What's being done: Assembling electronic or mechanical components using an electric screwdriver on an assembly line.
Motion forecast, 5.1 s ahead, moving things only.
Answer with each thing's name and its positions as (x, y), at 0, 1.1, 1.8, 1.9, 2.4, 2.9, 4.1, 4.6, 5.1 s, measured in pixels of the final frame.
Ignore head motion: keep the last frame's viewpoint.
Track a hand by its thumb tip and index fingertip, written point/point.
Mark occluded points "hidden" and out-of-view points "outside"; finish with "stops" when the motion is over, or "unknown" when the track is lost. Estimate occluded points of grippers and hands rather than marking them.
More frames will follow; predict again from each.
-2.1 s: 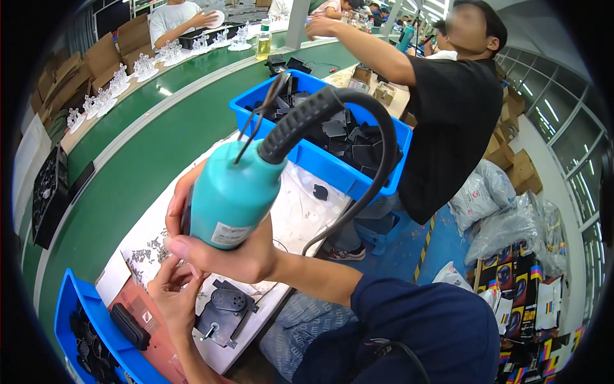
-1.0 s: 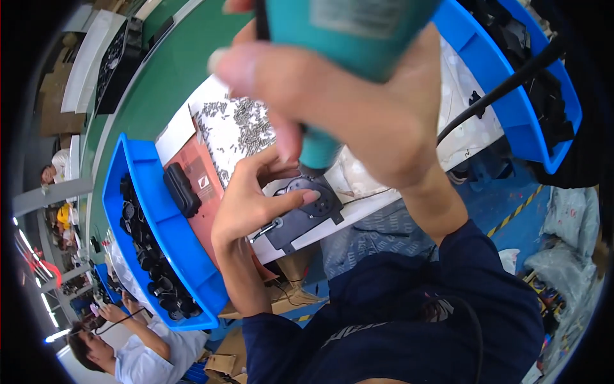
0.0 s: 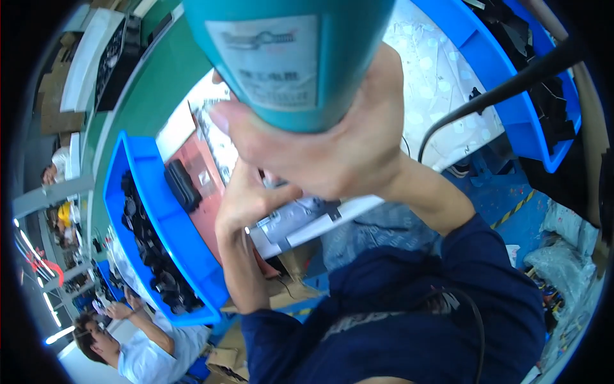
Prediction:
teal electric screwdriver: (288, 62) (535, 144) (532, 117) (528, 112) (534, 122) (525, 128) (520, 138) (524, 163) (485, 106)
black motor housing with wire: (293, 216) outside (158, 6) (158, 6) (158, 6) (158, 6) (158, 6) hidden hidden
black motor housing with wire: hidden hidden outside outside outside (314, 172) (309, 187) stops
black motor housing with wire: hidden hidden hidden hidden hidden hidden outside (445, 75) (445, 75)
left hand: (307, 181)/(292, 133) (191, 59)/(157, 7) outside outside outside (297, 223)/(235, 157) (318, 3)/outside (320, 124)/(295, 81) (169, 240)/(164, 229)
right hand: (321, 26)/outside (560, 130)/(551, 92) (505, 120)/(513, 95) (495, 114)/(506, 92) (482, 107)/(497, 89) (508, 109)/(515, 86) (486, 118)/(502, 101) (503, 129)/(521, 110) (446, 85)/(453, 47)

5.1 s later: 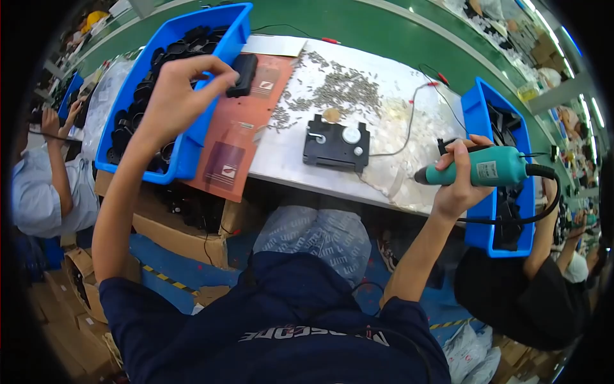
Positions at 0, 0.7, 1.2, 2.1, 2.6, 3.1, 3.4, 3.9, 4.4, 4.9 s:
teal electric screwdriver: (475, 168) (480, 179) (465, 199) (347, 174) (387, 203) (420, 217) (422, 221) (418, 237) (419, 232) (520, 180)
black perforated oval cover: hidden hidden hidden hidden hidden hidden (210, 80) (366, 145) (366, 151) (361, 146)
translucent rubber drive belt: hidden (166, 89) (362, 148) (360, 146) (359, 144) (359, 144) (359, 144) hidden hidden hidden
left hand: (228, 78)/(227, 71) (166, 85)/(165, 81) (357, 140)/(357, 135) (345, 113)/(349, 89) (332, 112)/(333, 86) (136, 129)/(149, 107) (210, 105)/(216, 70) (355, 149)/(376, 139) (368, 148)/(375, 142) (350, 106)/(348, 97)
right hand: (463, 145)/(476, 135) (466, 154)/(482, 144) (425, 175)/(450, 168) (349, 185)/(351, 139) (371, 206)/(377, 165) (392, 208)/(418, 172) (395, 213)/(422, 182) (391, 229)/(414, 201) (391, 226)/(413, 196) (522, 163)/(541, 129)

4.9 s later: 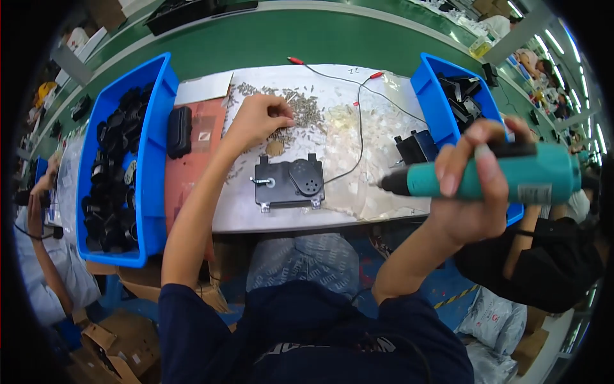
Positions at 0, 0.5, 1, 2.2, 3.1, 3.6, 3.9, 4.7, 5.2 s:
teal electric screwdriver: (489, 176) (401, 71) (383, 83) (400, 137) (355, 158) (369, 143) (416, 167) (434, 188) (454, 181)
black perforated oval cover: (306, 178) (306, 178) (306, 178) (306, 178) (308, 175) (316, 171) stops
small silver screw: (293, 121) (302, 115) (308, 122) (326, 161) hidden hidden hidden hidden hidden
small silver screw: hidden hidden hidden hidden hidden hidden hidden (296, 128) (291, 111)
left hand: (293, 127)/(290, 118) (296, 116)/(297, 104) (301, 121)/(308, 95) (308, 144)/(325, 120) (321, 174)/(341, 154) (321, 170)/(340, 149) (313, 151)/(320, 131) (293, 127)/(287, 121) (284, 113)/(283, 105)
right hand: (488, 158)/(506, 105) (399, 49)/(407, 18) (368, 55)/(385, 32) (459, 96)/(432, 73) (387, 142)/(369, 69) (352, 128)/(364, 77) (393, 173)/(415, 127) (359, 166)/(411, 138) (394, 154)/(439, 131)

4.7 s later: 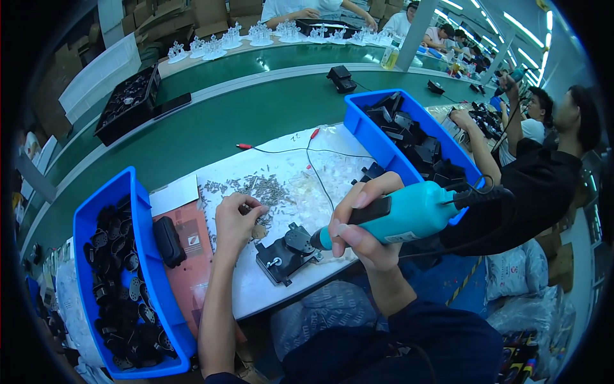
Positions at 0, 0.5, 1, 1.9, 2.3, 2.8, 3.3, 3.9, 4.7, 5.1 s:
teal electric screwdriver: (393, 218) (405, 207) (386, 197) (374, 199) (374, 202) (380, 146) (336, 148) (336, 145) (316, 145) (337, 153)
small silver screw: (265, 208) (256, 196) (282, 205) (276, 209) (272, 213) (322, 205) (337, 212) hidden hidden hidden
left hand: (263, 208)/(256, 205) (251, 200)/(248, 193) (276, 206)/(276, 199) (271, 202)/(272, 196) (269, 204)/(270, 200) (294, 265)/(291, 232) (291, 274)/(300, 245) stops
right hand: (336, 228)/(364, 193) (357, 209)/(381, 178) (357, 185)/(383, 157) (352, 186)/(376, 154) (346, 187)/(372, 157) (362, 136)/(365, 111) (301, 150)/(314, 128) (321, 149)/(317, 123) (300, 165)/(305, 144) (316, 178)/(316, 162)

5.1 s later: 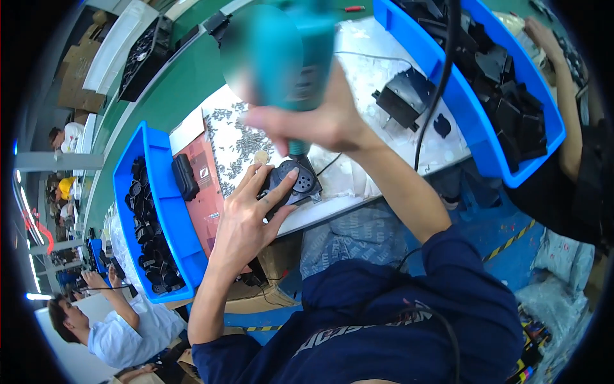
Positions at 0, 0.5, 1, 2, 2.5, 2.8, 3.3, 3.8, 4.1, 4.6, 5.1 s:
teal electric screwdriver: (293, 67) (477, 128) (431, 103) (447, 268) (446, 283) (459, 259) (468, 253) (391, 231) (348, 181) (322, 183) (322, 195)
black motor housing with wire: (288, 187) (121, 55) (154, 116) hidden hidden hidden hidden hidden hidden hidden hidden
black motor housing with wire: (217, 26) (217, 26) (200, 51) (284, 191) stops
translucent rubber drive belt: hidden hidden hidden hidden hidden hidden (271, 169) (282, 180) hidden hidden hidden
left hand: (289, 208)/(297, 173) (126, 61)/(107, 58) (205, 34)/(186, 44) (151, 230)/(147, 222) (170, 230)/(165, 227) (163, 231)/(159, 225) (258, 174)/(254, 160) (280, 169)/(277, 165) (290, 158)/(284, 150) (282, 151)/(273, 136) (289, 158)/(271, 134)
right hand: (257, 114)/(259, 90) (514, 127)/(514, 86) (449, 114)/(468, 76) (482, 285)/(503, 249) (373, 288)/(408, 261) (388, 266)/(424, 245) (443, 239)/(466, 208) (355, 229)/(368, 195) (341, 199)/(338, 174) (329, 195)/(297, 153) (329, 203)/(296, 172)

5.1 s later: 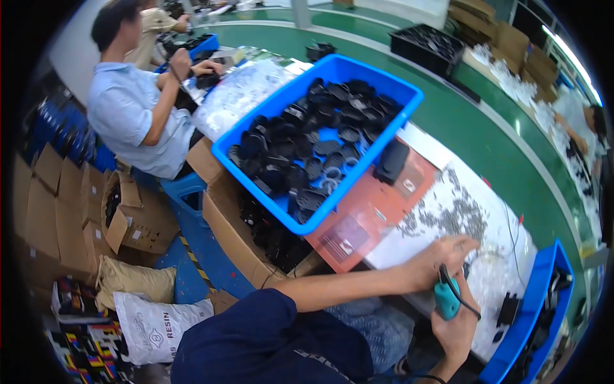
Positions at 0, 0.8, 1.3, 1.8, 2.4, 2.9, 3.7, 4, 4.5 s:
teal electric screwdriver: (447, 298) (486, 347) (470, 367) (465, 374) (460, 365) (460, 359) (458, 364) (468, 365) (506, 373)
black perforated oval cover: hidden hidden (363, 87) (464, 277) (461, 283) stops
left hand: (457, 258)/(476, 241) (327, 105)/(339, 91) (369, 96)/(376, 83) (457, 273)/(461, 261) (460, 278)/(458, 263) (450, 279)/(458, 272) (447, 281)/(452, 283) (444, 276)/(450, 276) (439, 214)/(437, 199)
right hand: (441, 305)/(454, 271) (475, 334)/(498, 321) (459, 349)/(481, 342) (451, 355)/(476, 351) (446, 346)/(468, 342) (443, 340)/(464, 336) (440, 343)/(463, 339) (454, 345)/(478, 341) (494, 345)/(521, 343)

